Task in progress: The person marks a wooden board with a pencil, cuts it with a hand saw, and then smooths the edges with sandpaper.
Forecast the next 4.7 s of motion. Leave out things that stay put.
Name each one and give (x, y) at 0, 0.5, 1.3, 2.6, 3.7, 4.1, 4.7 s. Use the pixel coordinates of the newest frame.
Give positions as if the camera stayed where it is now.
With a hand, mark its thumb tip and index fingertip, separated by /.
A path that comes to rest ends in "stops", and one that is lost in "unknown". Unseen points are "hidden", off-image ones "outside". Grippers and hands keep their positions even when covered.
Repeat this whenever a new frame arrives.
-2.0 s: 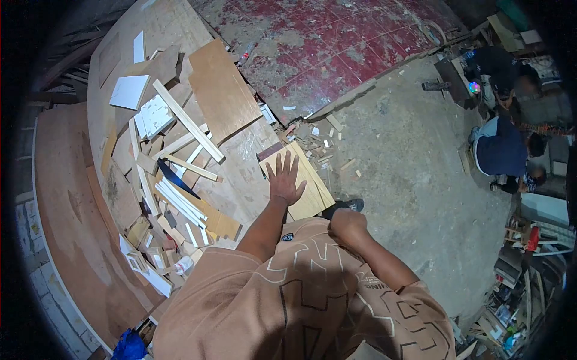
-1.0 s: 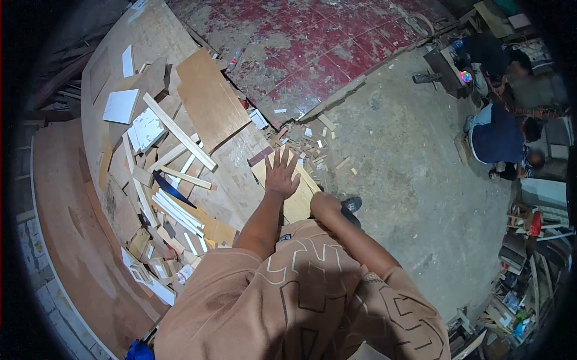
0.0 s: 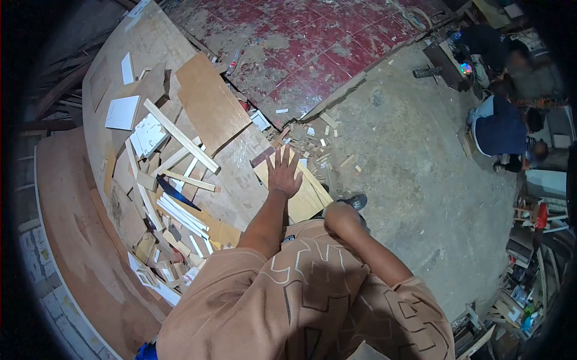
hand saw: (323, 204) (326, 210) (316, 194) (317, 195) (320, 196) (317, 194) (315, 191)
right hand: (331, 219)/(334, 217) (338, 220)/(339, 220) (320, 202)/(321, 203) (325, 208)/(326, 210) (324, 206)/(325, 206) (325, 207)/(325, 207) (321, 201)/(322, 201)

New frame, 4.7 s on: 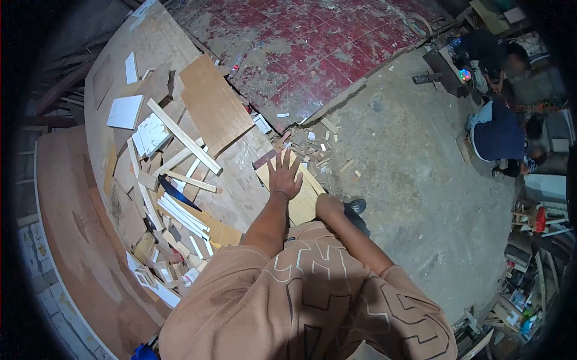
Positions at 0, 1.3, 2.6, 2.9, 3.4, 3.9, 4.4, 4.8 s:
hand saw: (316, 193) (319, 200) (330, 212) (320, 196) (327, 209) (323, 205) (324, 205) (326, 212)
right hand: (322, 203)/(322, 204) (324, 211)/(325, 212) (338, 226)/(340, 225) (325, 210)/(326, 211) (336, 217)/(337, 219) (331, 217)/(333, 217) (333, 219)/(334, 217) (339, 225)/(341, 220)

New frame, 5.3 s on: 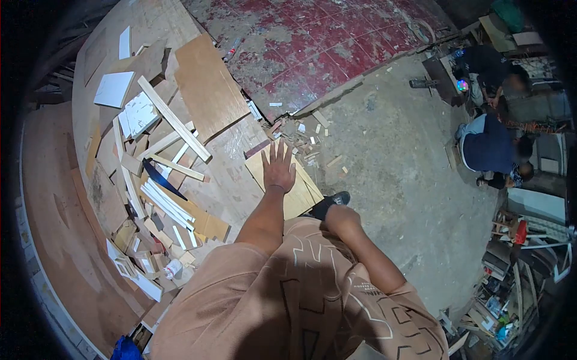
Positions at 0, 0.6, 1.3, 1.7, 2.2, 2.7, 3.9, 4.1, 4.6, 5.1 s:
hand saw: (318, 206) (315, 201) (315, 201) (311, 192) (309, 191) (312, 196) (324, 212) (312, 195) (311, 195) (315, 198)
right hand: (330, 221)/(332, 219) (322, 211)/(322, 210) (321, 211)/(323, 211) (316, 206)/(318, 205) (314, 203)/(315, 204) (319, 209)/(320, 210) (337, 221)/(338, 222) (316, 202)/(317, 205) (316, 201)/(317, 202) (319, 206)/(321, 208)

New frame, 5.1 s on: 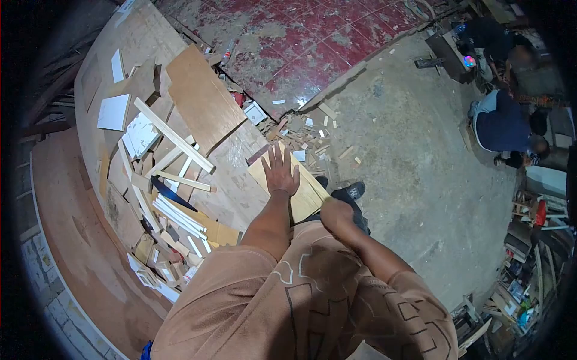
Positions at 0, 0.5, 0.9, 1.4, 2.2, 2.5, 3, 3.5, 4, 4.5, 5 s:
hand saw: (321, 199) (323, 204) (330, 208) (331, 208) (317, 195) (323, 206) (325, 206) (324, 199) (327, 207) (326, 209) (322, 209)
right hand: (326, 207)/(329, 208) (331, 214)/(332, 215) (342, 225)/(344, 223) (342, 219)/(344, 220) (323, 204)/(324, 205) (333, 215)/(333, 217) (337, 218)/(338, 218) (333, 209)/(335, 208) (338, 221)/(339, 221) (338, 223)/(340, 223) (334, 220)/(336, 221)

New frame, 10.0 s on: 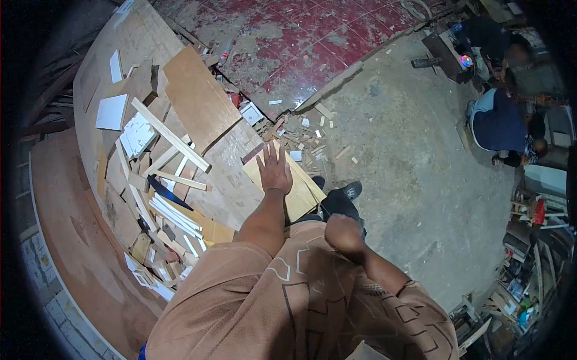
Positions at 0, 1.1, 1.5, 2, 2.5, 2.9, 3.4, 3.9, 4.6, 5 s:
hand saw: (323, 208) (324, 208) (321, 206) (326, 211) (328, 213) (314, 193) (319, 203) (315, 196) (326, 210) (317, 200)
right hand: (333, 225)/(334, 225) (333, 224)/(335, 225) (328, 217)/(329, 218) (338, 227)/(338, 228) (341, 230)/(343, 231) (319, 201)/(320, 200) (324, 214)/(326, 214) (321, 205)/(321, 206) (336, 227)/(336, 228) (324, 208)/(326, 207)

